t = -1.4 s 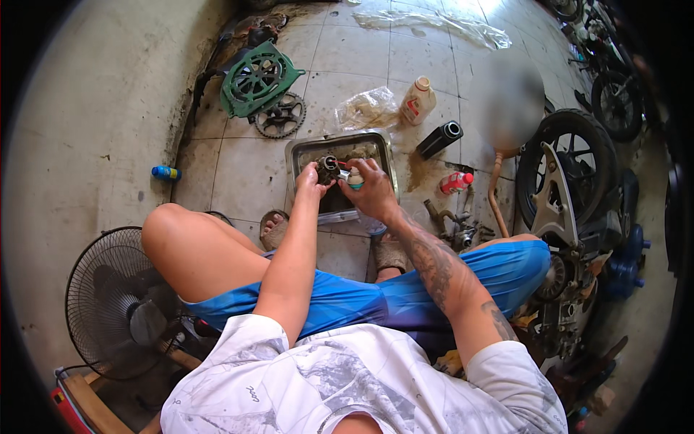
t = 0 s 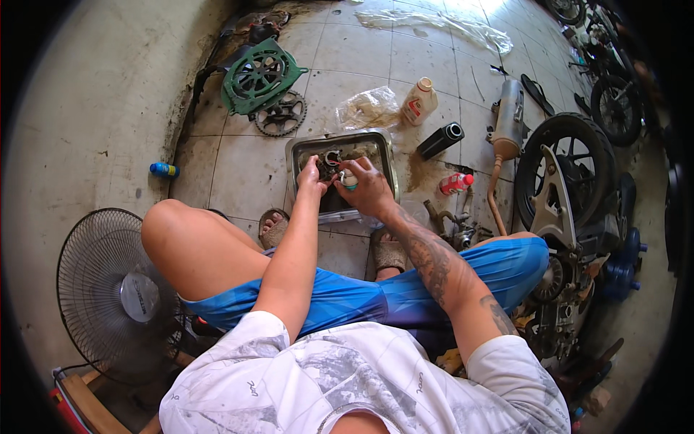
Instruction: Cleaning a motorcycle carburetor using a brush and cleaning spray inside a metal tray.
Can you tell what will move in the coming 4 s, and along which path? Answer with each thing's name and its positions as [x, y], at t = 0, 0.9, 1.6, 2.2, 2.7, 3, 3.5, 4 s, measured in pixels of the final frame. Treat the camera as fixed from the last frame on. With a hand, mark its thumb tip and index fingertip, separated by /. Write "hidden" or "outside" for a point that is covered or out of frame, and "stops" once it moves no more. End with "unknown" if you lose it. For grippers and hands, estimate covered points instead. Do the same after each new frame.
green and white spray can with red straw: [355, 189] [360, 192] [359, 193] [356, 194] [350, 195] [348, 195] [369, 193] [399, 190]
left hand: [316, 153]/[322, 156] [316, 152]/[319, 154] [318, 151]/[319, 151] [315, 155]/[322, 157] [316, 158]/[323, 159] [314, 153]/[321, 156] [317, 153]/[321, 155] [313, 150]/[336, 147]
right hand: [341, 182]/[345, 164] [345, 183]/[349, 166] [344, 185]/[349, 167] [342, 189]/[346, 170] [338, 189]/[339, 173] [337, 188]/[338, 172] [352, 185]/[357, 164] [386, 159]/[400, 142]

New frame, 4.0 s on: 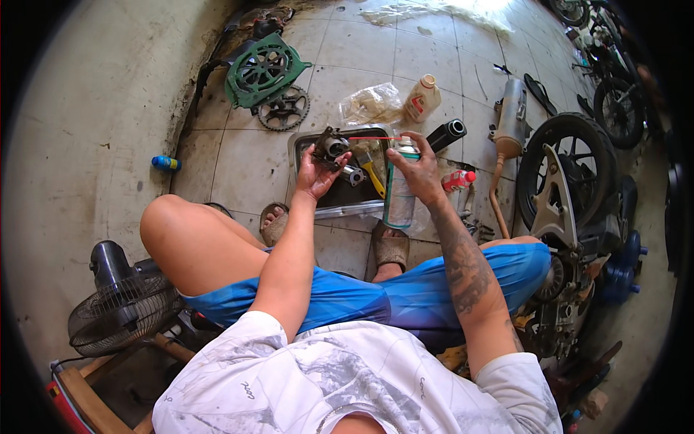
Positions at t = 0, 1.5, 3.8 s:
green and white spray can with red straw: [401, 186] [375, 181] [372, 181]
left hand: [315, 144]/[338, 142] [337, 171]/[330, 158] [338, 170]/[321, 156]
right hand: [389, 154]/[403, 138] [357, 167]/[363, 148] [353, 167]/[360, 149]

